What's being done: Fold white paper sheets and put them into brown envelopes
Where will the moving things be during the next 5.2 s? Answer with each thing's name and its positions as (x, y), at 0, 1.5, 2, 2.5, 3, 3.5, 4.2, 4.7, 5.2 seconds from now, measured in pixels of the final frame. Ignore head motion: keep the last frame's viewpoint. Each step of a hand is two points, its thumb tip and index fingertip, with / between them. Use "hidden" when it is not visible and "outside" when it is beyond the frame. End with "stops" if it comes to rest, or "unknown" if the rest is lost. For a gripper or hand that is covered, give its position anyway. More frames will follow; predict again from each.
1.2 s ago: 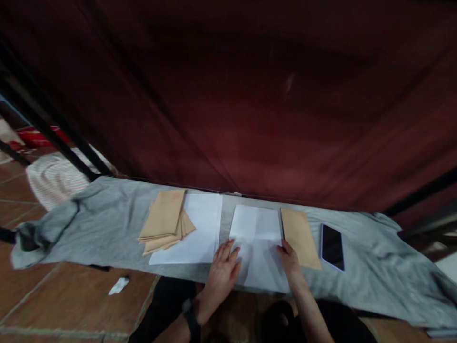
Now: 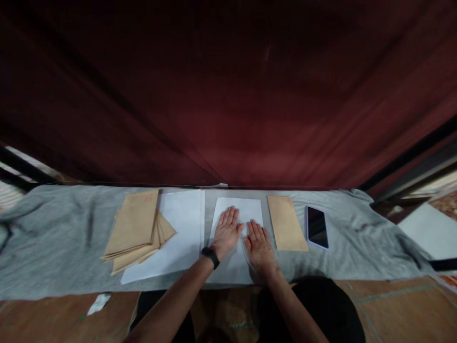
white paper sheet: (241, 234) (235, 234) (236, 235) (237, 234) (251, 220) (247, 278) (237, 262) (236, 236) (236, 232)
left hand: (242, 224)/(238, 211) (229, 255)/(233, 237) (217, 231)/(214, 222) (225, 216)/(221, 217) (218, 211)/(216, 209) (200, 271)/(209, 272) (195, 284)/(219, 273) (200, 252)/(220, 242) (242, 250)/(236, 231)
right hand: (247, 240)/(249, 225) (233, 252)/(235, 235) (256, 236)/(256, 224) unknown

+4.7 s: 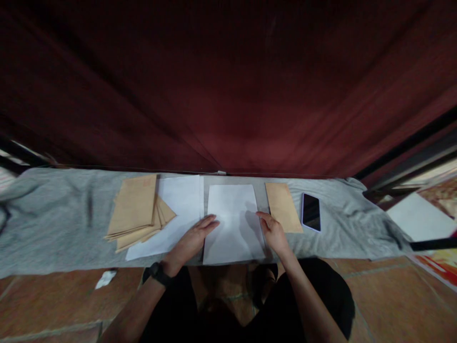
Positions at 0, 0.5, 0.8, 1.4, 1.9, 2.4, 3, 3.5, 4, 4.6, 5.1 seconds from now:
white paper sheet: (233, 219) (234, 216) (235, 219) (234, 224) (233, 221) (235, 220) (232, 221) (234, 219) (240, 224) (255, 237) (266, 222)
left hand: (199, 234)/(219, 225) (239, 232)/(234, 215) (228, 232)/(222, 215) (231, 204)/(232, 192) (223, 200)/(218, 189) (228, 220)/(227, 205) (226, 263)/(224, 240) (209, 257)/(221, 243) (222, 208)/(232, 195) (254, 203)/(262, 203) (260, 241)/(266, 216)
right hand: (262, 222)/(254, 215) (240, 235)/(238, 217) (248, 232)/(252, 217) (233, 202)/(231, 193) (240, 201)/(245, 191) (240, 223)/(241, 208) (249, 244)/(251, 226) (254, 261)/(247, 237) (272, 237)/(265, 241) (291, 222)/(292, 231) (297, 221)/(298, 220)

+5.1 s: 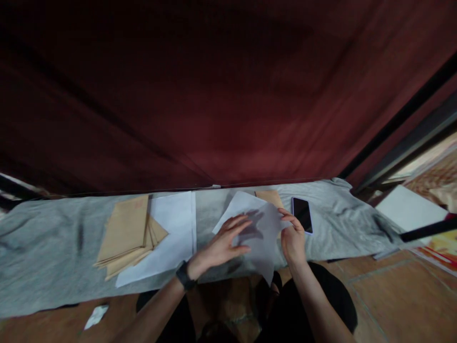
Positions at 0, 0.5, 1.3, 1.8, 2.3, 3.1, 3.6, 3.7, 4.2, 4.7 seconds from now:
white paper sheet: (254, 230) (248, 226) (226, 243) (230, 248) (229, 236) (231, 228) (231, 227) (230, 227) (228, 228) (231, 224)
left hand: (250, 250)/(254, 224) (262, 269)/(256, 238) (205, 265)/(217, 256) (204, 278)/(221, 265) (206, 255)/(209, 257) (209, 230)/(207, 237) (209, 227)/(207, 232) (209, 227)/(206, 231) (208, 227)/(204, 225) (233, 226)/(229, 214)
right hand: (283, 225)/(284, 224) (278, 223)/(278, 220) (256, 253)/(248, 244) (256, 264)/(251, 259) (254, 241)/(256, 249) (252, 230)/(257, 233) (252, 226)/(258, 225) (252, 225)/(258, 223) (231, 232)/(230, 219) (235, 231)/(233, 219)

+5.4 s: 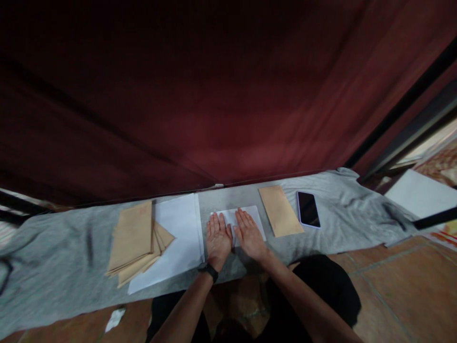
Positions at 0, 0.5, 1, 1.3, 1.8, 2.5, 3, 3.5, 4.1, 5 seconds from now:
left hand: (227, 227)/(220, 215) (227, 227)/(221, 214) (244, 228)/(240, 214) (247, 225)/(241, 212) (225, 227)/(218, 215) (226, 228)/(220, 215) (231, 227)/(225, 214) (236, 223)/(233, 210) (229, 226)/(229, 213) (238, 242)/(236, 225)
right hand: (236, 228)/(236, 214) (239, 222)/(243, 210) (248, 222)/(250, 208) (248, 222)/(250, 208) (247, 220)/(251, 207) (244, 228)/(249, 214) (248, 227)/(255, 214) (250, 227)/(254, 214) (239, 221)/(240, 210) (249, 222)/(256, 210)

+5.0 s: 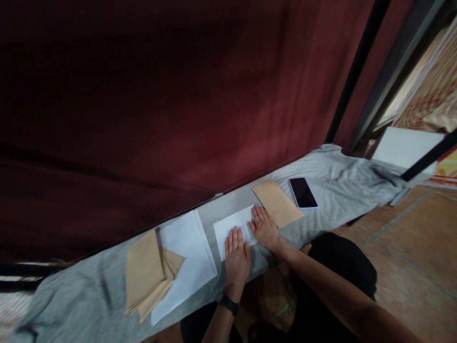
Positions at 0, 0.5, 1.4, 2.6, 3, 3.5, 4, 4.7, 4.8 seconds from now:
left hand: (244, 245)/(238, 229) (239, 255)/(229, 240) (239, 256)/(230, 241) (255, 253)/(260, 253) (239, 235)/(237, 222) (231, 232)/(225, 220) (233, 240)/(227, 226) (241, 257)/(232, 243) (239, 258)/(230, 245)
right hand: (250, 222)/(254, 209) (250, 239)/(249, 224) (255, 226)/(253, 227) (260, 224)/(253, 214) (248, 228)/(243, 217) (243, 229)/(244, 214) (248, 228)/(248, 214) (252, 240)/(255, 222) (255, 240)/(258, 222)

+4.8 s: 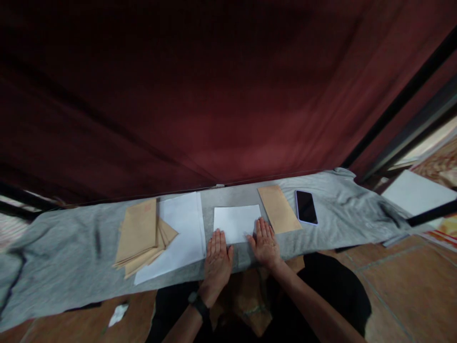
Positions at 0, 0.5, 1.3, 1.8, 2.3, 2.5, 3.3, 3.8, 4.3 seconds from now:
white paper sheet: (238, 224) (238, 223) (238, 224) (239, 223) (246, 199) (234, 213) (234, 230) stops
left hand: (231, 249)/(225, 234) (246, 223)/(245, 214) (229, 227)/(223, 214) (235, 242)/(231, 226) (224, 241)/(219, 225) (214, 239)/(212, 225) (245, 224)/(244, 212) (232, 218)/(229, 208) (238, 217)/(237, 207)
right hand: (250, 237)/(257, 221) (245, 230)/(241, 218) (249, 223)/(255, 211) (260, 225)/(263, 220) (269, 213)/(263, 209) (248, 236)/(239, 233) (243, 257)/(233, 247) (246, 258)/(235, 246) (248, 256)/(237, 247)

